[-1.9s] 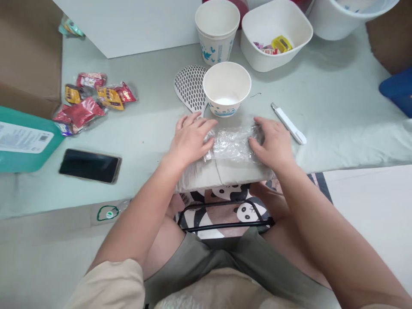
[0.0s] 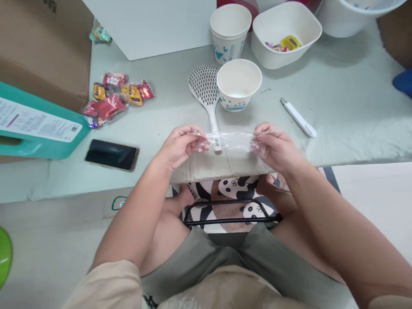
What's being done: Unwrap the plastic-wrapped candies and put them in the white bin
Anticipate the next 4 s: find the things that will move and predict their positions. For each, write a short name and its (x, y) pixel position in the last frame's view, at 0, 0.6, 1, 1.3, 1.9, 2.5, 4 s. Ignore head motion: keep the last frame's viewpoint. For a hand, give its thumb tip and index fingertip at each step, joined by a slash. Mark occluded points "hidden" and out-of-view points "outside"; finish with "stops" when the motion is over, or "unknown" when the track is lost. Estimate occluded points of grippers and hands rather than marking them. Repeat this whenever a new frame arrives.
clear plastic wrap sheet: (229, 142) (226, 156) (225, 143) (223, 157) (246, 163) (234, 157) (233, 152)
left hand: (202, 136)/(201, 137) (209, 153)/(203, 144) (200, 143)/(193, 125) (200, 141)/(196, 121) (224, 166)/(234, 153) (233, 169)/(237, 154) (228, 154)/(235, 147)
right hand: (253, 138)/(257, 137) (244, 160)/(244, 145) (249, 156)/(250, 156) (241, 177)/(231, 178) (256, 164)/(240, 179) (239, 147)/(237, 162) (240, 162)/(223, 159)

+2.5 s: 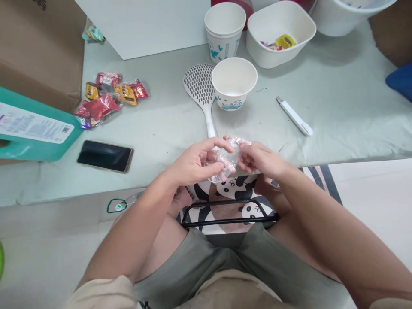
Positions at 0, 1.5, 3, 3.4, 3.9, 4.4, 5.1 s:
clear plastic wrap sheet: (229, 156) (228, 151) (223, 78) stops
white slotted strainer spoon: (202, 94) (202, 94) (172, 85) (159, 82) (149, 85) stops
white paper bowl with blue print: (234, 83) (234, 83) (234, 83) (234, 83) (234, 83) (229, 81) (211, 66)
left hand: (229, 169)/(232, 153) (224, 154)/(231, 146) (177, 128)/(180, 121) (161, 125)/(166, 116) (161, 123)/(161, 116) (191, 118)/(196, 112) (197, 118)/(200, 120)
right hand: (235, 146)/(233, 162) (236, 162)/(219, 159) (234, 118)/(230, 104) (226, 133)/(219, 128) (228, 134)/(220, 128) (236, 107)/(239, 97) (236, 113)/(238, 96)

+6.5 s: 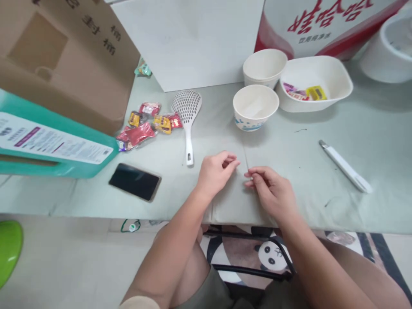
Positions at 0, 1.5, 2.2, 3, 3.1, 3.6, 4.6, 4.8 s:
white utility knife: (346, 167) (346, 167) (346, 167) (301, 167) (282, 176) (280, 177) (285, 181) (288, 179)
bundle of yellow and red candies: (167, 123) (252, 164) (267, 156) (249, 153) (252, 156) (261, 156) stops
clear plastic wrap sheet: hidden (253, 165) (268, 156) (248, 151) (251, 154) (262, 156) stops
left hand: (233, 160)/(237, 160) (227, 166)/(224, 162) (269, 150)/(265, 144) (254, 155)/(245, 143) (254, 155)/(242, 139) (270, 165)/(255, 144) (277, 165)/(259, 144) (275, 165)/(258, 141)
right hand: (252, 174)/(249, 181) (245, 173)/(251, 156) (294, 179)/(303, 158) (294, 171)/(292, 165) (266, 183)/(266, 177) (266, 177)/(267, 183) (279, 179)/(262, 166) (281, 170)/(269, 171)

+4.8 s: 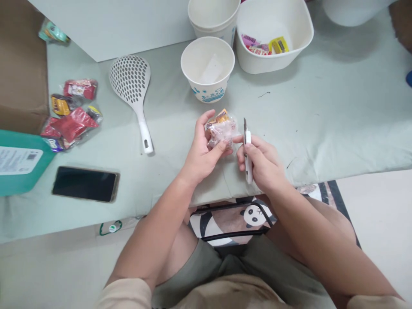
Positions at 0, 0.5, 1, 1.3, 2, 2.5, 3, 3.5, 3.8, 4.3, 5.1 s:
white utility knife: (248, 152) (239, 159) (231, 165) (228, 170) (227, 174) (258, 133) (285, 135) stops
bundle of yellow and red candies: (221, 131) (225, 134) (218, 124) (209, 121) (202, 120) (201, 128) (223, 141) (222, 156) (224, 159) (223, 144) (213, 139)
clear plastic wrap sheet: (223, 131) (225, 135) (220, 124) (211, 120) (203, 117) (203, 124) (225, 138) (240, 147) (242, 141) (235, 117) (216, 114)
left hand: (233, 139)/(217, 114) (233, 142)/(228, 122) (224, 132)/(219, 120) (213, 125)/(209, 116) (204, 119)/(203, 108) (205, 129)/(198, 112) (229, 155)/(225, 123) (224, 167)/(229, 143) (231, 161)/(229, 144) (226, 137)/(228, 130) (209, 127)/(212, 125)
right hand: (241, 144)/(231, 146) (227, 145)/(228, 162) (216, 150)/(222, 169) (211, 157)/(219, 174) (209, 161)/(218, 177) (251, 137)/(248, 131) (241, 152)/(243, 135) (253, 131)/(256, 136) (269, 124)/(268, 125) (228, 154)/(229, 157) (223, 164)/(223, 163)

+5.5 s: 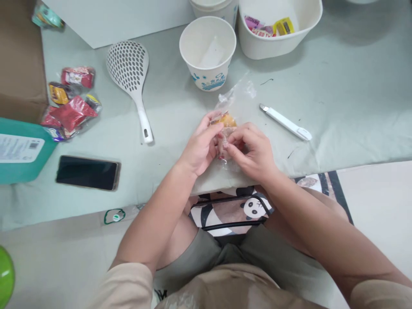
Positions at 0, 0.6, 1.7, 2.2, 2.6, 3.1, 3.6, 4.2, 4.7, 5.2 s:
bundle of yellow and red candies: (225, 134) (214, 132) (220, 145) (215, 148) stops
clear plastic wrap sheet: (234, 107) (229, 112) (232, 131) (234, 126) (232, 127) (227, 131) (218, 130) (221, 135) (225, 138) (210, 140)
left hand: (225, 122)/(225, 113) (209, 111)/(205, 110) (218, 129)/(224, 119) (211, 124)/(204, 108) (205, 136)/(207, 125) (186, 127)/(182, 120) (178, 110)/(178, 122) (197, 137)/(191, 128) (180, 163)/(189, 159) (201, 151)/(208, 140)
right hand: (224, 145)/(227, 149) (249, 126)/(255, 132) (239, 130)/(234, 113) (250, 127)/(250, 113) (248, 128)/(248, 113) (247, 128)/(247, 113) (246, 128)/(247, 114) (250, 135)/(248, 123) (251, 140)/(253, 122) (208, 162)/(204, 133)

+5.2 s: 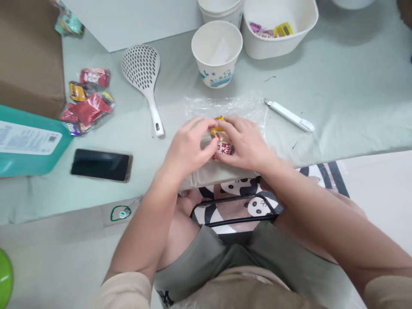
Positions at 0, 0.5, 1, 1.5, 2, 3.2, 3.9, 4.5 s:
bundle of yellow and red candies: (221, 139) (222, 135) (232, 140) (276, 104) (276, 15) (272, 10) stops
clear plastic wrap sheet: (227, 120) (227, 120) (227, 120) (227, 120) (227, 120) (258, 81) (251, 116) (235, 103)
left hand: (211, 140)/(217, 130) (207, 138)/(214, 116) (210, 154)/(213, 123) (209, 155)/(214, 125) (219, 146)/(223, 118) (229, 111)/(222, 125) (217, 113)/(205, 95) (204, 113)/(202, 106)
right hand: (216, 153)/(212, 125) (220, 149)/(218, 121) (226, 151)/(230, 136) (271, 104)/(278, 99) outside (272, 120)/(280, 96) (285, 103)/(275, 113) (272, 105)/(269, 95)

